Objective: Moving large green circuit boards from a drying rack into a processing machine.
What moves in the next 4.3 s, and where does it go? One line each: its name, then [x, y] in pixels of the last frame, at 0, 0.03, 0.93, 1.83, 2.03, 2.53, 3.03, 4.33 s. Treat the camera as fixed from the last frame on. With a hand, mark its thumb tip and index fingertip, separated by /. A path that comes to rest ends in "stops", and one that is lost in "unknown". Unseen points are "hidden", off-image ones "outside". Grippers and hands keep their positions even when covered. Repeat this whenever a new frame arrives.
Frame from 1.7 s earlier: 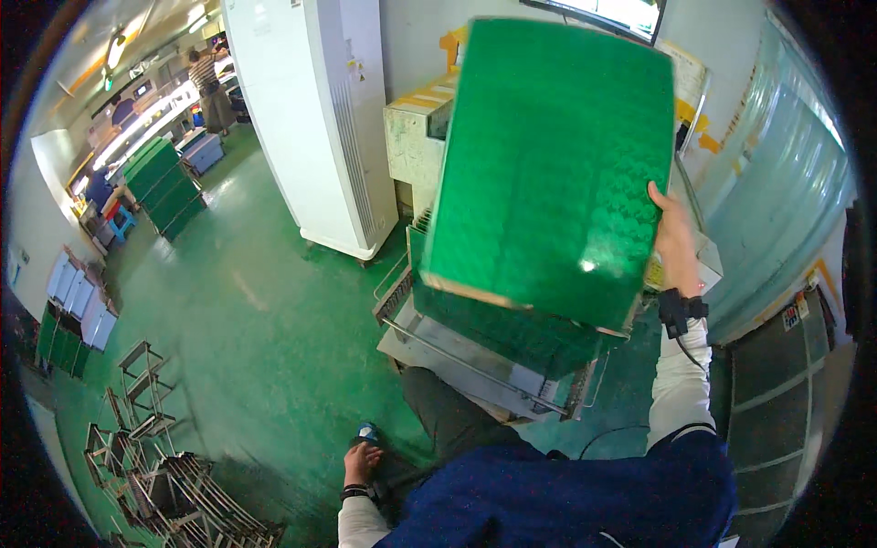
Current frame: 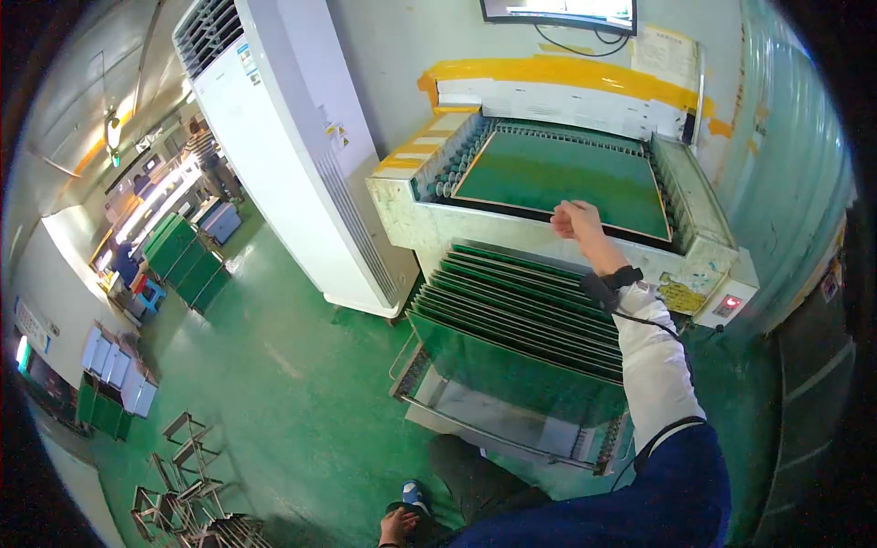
large green circuit board: [514, 373] [514, 373] [514, 373] [514, 373] [514, 373] [526, 386] [522, 382] [518, 380]
left hand: [419, 517]/[418, 517] [418, 517]/[417, 517] [402, 509]/[406, 509] stops
right hand: [563, 202]/[552, 212] [562, 204]/[555, 209] [556, 221]/[560, 207] [531, 400]/[528, 369] [530, 407]/[525, 381] [511, 382]/[516, 367] [517, 377]/[521, 373] [517, 371]/[526, 365]

